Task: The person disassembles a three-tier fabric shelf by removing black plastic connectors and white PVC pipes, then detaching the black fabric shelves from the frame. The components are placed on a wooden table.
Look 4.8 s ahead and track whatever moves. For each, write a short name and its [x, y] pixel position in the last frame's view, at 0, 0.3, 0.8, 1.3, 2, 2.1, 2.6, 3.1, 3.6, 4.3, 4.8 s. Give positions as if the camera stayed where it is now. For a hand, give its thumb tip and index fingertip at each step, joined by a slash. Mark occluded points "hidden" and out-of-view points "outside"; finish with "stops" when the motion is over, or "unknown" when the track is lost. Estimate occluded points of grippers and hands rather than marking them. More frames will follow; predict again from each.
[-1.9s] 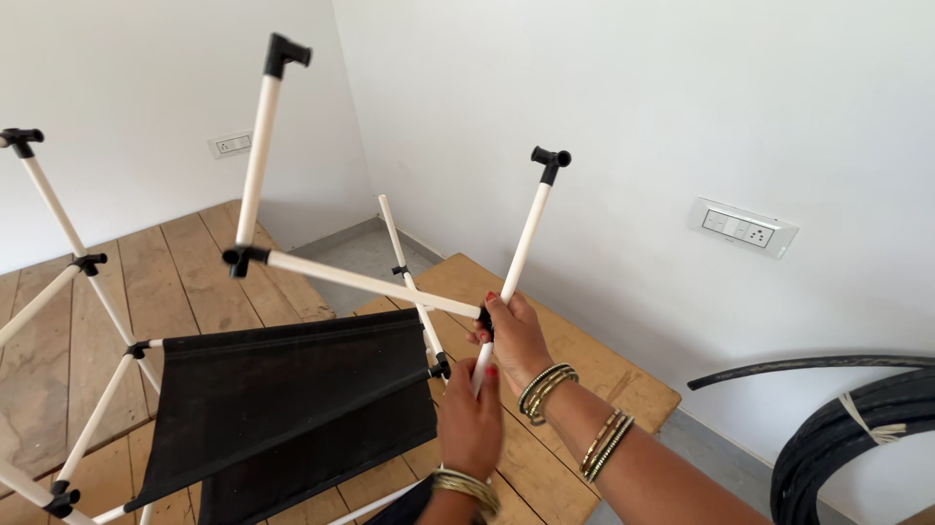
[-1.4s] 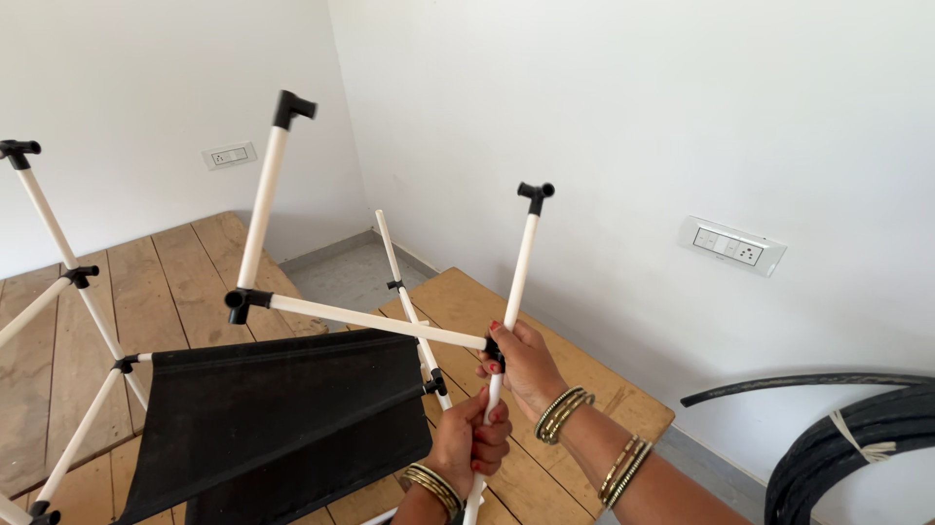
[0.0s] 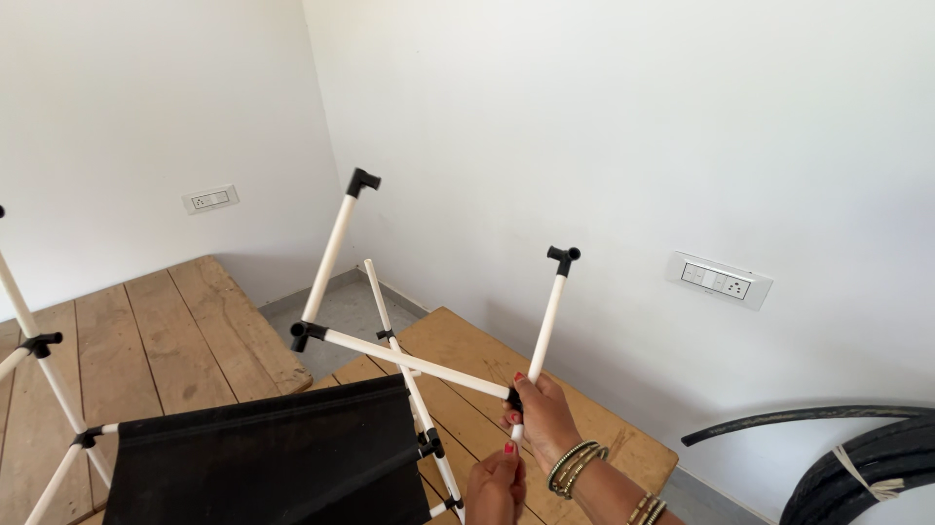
U-shaped white pipe assembly with black connectors: [416, 365] [437, 360] [466, 347] [544, 361] [536, 435] [535, 442] [527, 452] [522, 455] [509, 458] stops
short white PVC pipe: [511, 474] [525, 472] [512, 488] [515, 496] [506, 520] outside [508, 519] [508, 517] [515, 509] hidden hidden
left hand: [509, 441]/[519, 473] [517, 451]/[523, 486] [507, 446]/[525, 473] [514, 462]/[523, 458] [509, 500]/[508, 496] [508, 505]/[504, 499] [508, 500]/[501, 502] [510, 501]/[495, 498] [511, 513]/[496, 504] [422, 516]/[414, 509] outside
right hand: [518, 375]/[514, 391] [535, 374]/[528, 389] [561, 373]/[554, 387] [609, 422]/[603, 433] [575, 508]/[569, 511] [573, 517]/[567, 519] [560, 524]/outside [552, 513]/outside [536, 513]/outside [457, 486]/[453, 497] [371, 485]/[368, 494]

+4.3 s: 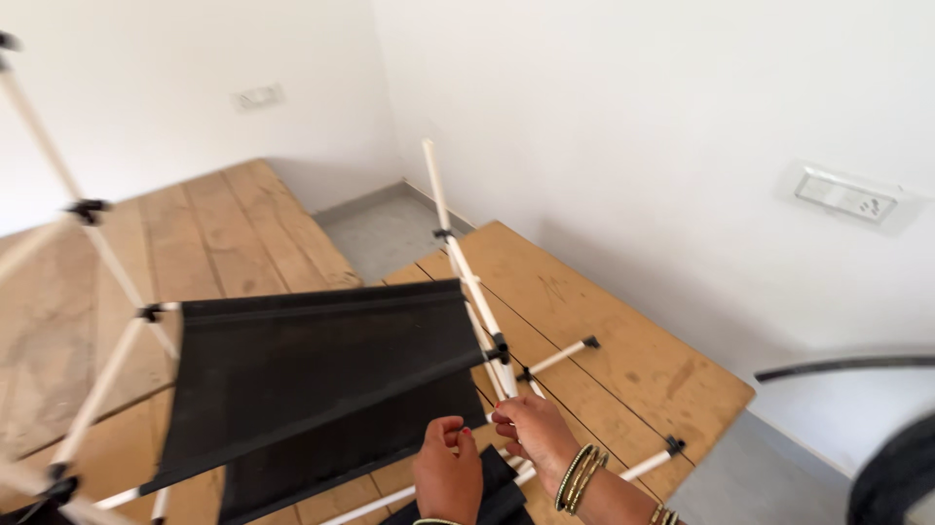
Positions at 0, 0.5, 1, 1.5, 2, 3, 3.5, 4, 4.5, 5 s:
left hand: [465, 430]/[457, 423] [360, 433]/[354, 427] [223, 380]/[222, 373] outside outside [174, 420]/[166, 437] [77, 421]/[63, 411] [88, 420]/[102, 427] [110, 426]/[125, 445] [123, 434]/[131, 458]
right hand: [502, 405]/[497, 415] [414, 391]/[411, 400] [288, 332]/[284, 342] [91, 287]/[87, 303] [15, 366]/[22, 373] outside outside outside outside/[18, 417] outside/[12, 434]

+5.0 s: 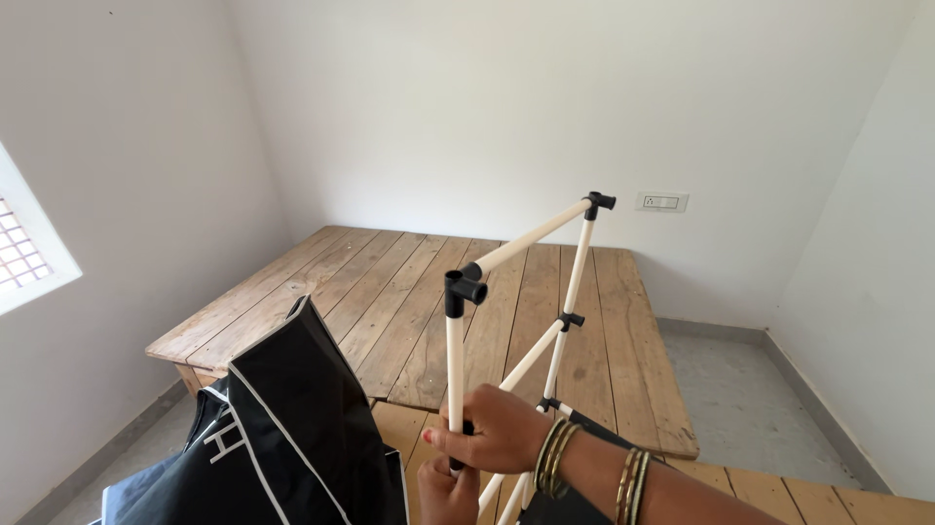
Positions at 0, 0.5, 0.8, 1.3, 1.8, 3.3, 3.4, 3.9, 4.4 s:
left hand: [469, 456]/[466, 481] [442, 441]/[449, 424] [453, 415]/[470, 389] [498, 339]/[484, 397] [477, 330]/[491, 380] [496, 333]/[485, 363] [500, 333]/[482, 359] [589, 342]/[551, 310] [578, 267]/[545, 253]
right hand: [434, 440]/[460, 458] [443, 447]/[466, 432] [459, 442]/[504, 376] [441, 446]/[442, 449] [441, 437]/[448, 450] [460, 465]/[455, 431] [468, 455]/[464, 423] [526, 373]/[528, 373] [550, 311]/[588, 285]

